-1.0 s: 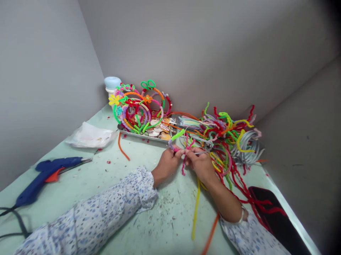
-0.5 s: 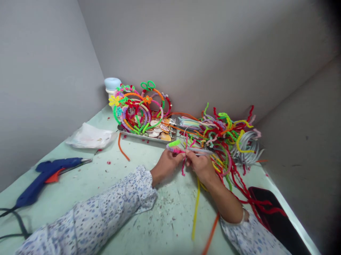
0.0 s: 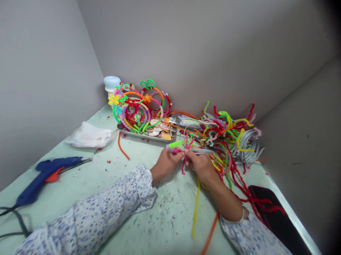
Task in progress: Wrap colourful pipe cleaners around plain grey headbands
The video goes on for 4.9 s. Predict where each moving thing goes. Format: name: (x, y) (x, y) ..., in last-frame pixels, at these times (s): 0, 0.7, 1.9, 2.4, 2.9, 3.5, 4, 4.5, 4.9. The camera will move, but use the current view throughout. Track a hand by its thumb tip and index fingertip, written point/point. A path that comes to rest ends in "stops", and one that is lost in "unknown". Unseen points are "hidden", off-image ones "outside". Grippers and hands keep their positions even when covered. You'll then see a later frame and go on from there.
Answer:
left hand: (186, 154)/(184, 159) (178, 148)/(177, 155) (182, 147)/(180, 154) (181, 149)/(180, 154) (183, 149)/(180, 155) (184, 152)/(181, 156) (181, 149)/(177, 155) (181, 150)/(175, 155) (182, 152)/(176, 156)
right hand: (186, 149)/(187, 159) (185, 152)/(182, 150) (186, 149)/(183, 147) (186, 149)/(184, 149) (187, 149)/(184, 152) (189, 151)/(188, 157) (187, 152)/(188, 158) (186, 153)/(181, 151) (186, 155)/(183, 154)

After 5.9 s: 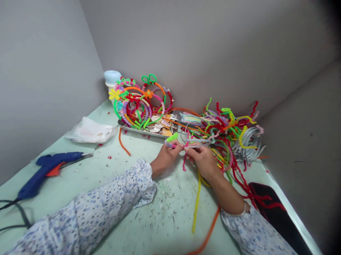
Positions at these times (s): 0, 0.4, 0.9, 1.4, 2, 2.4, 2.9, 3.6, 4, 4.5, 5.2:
right hand: (184, 147)/(185, 152) (188, 147)/(188, 150) (186, 147)/(188, 144) (186, 148)/(184, 147) (187, 146)/(185, 146) (187, 145)/(184, 146) (187, 146)/(185, 149) (187, 147)/(194, 156) (187, 150)/(185, 151) (187, 151)/(184, 148) (186, 148)/(187, 151)

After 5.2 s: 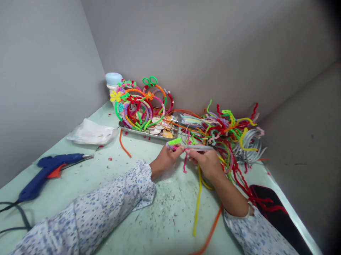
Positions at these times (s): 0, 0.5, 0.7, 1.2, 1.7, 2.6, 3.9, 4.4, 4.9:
right hand: (187, 150)/(188, 152) (186, 149)/(186, 151) (186, 149)/(190, 145) (185, 151)/(185, 149) (186, 150)/(185, 148) (186, 149)/(185, 149) (189, 148)/(196, 156) (188, 151)/(186, 150) (188, 151)/(186, 150)

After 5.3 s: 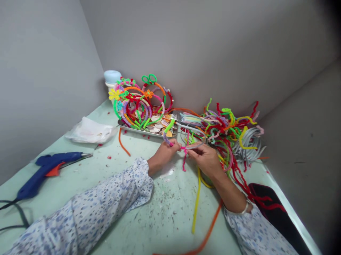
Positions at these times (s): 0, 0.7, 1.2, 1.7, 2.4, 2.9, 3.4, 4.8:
grey headband partly wrapped in green, lilac and pink pipe cleaners: (181, 147) (186, 148) (180, 145) (180, 148) (183, 146) (184, 145) (189, 147) (189, 149)
right hand: (187, 150)/(186, 149) (188, 147)/(188, 150) (185, 147)/(188, 143) (185, 149)/(185, 148) (185, 147)/(185, 148) (186, 148)/(185, 149) (188, 147)/(194, 157) (189, 148)/(187, 149)

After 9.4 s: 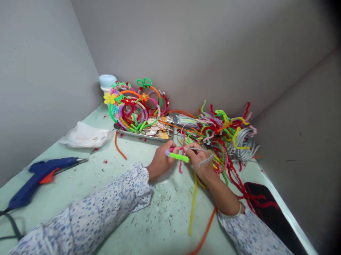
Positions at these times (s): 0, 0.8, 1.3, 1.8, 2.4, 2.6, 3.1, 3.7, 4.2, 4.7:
grey headband partly wrapped in green, lilac and pink pipe cleaners: (185, 151) (184, 145) (181, 144) (184, 144) (181, 150) (182, 151) (182, 151) (181, 146) (182, 145) (181, 143)
left hand: (179, 148)/(176, 154) (178, 145)/(178, 152) (174, 143)/(177, 149) (178, 147)/(177, 151) (181, 151)/(179, 155) (181, 152)/(179, 155) (182, 154)/(181, 156) (180, 152)/(182, 151) (178, 146)/(176, 150) (175, 140)/(179, 147)
right hand: (185, 147)/(186, 152) (189, 147)/(190, 142) (196, 144)/(191, 143) (196, 140)/(194, 139) (186, 150)/(183, 150) (187, 151)/(183, 152) (185, 150)/(183, 151) (193, 144)/(193, 142) (191, 145)/(190, 140) (194, 145)/(190, 143)

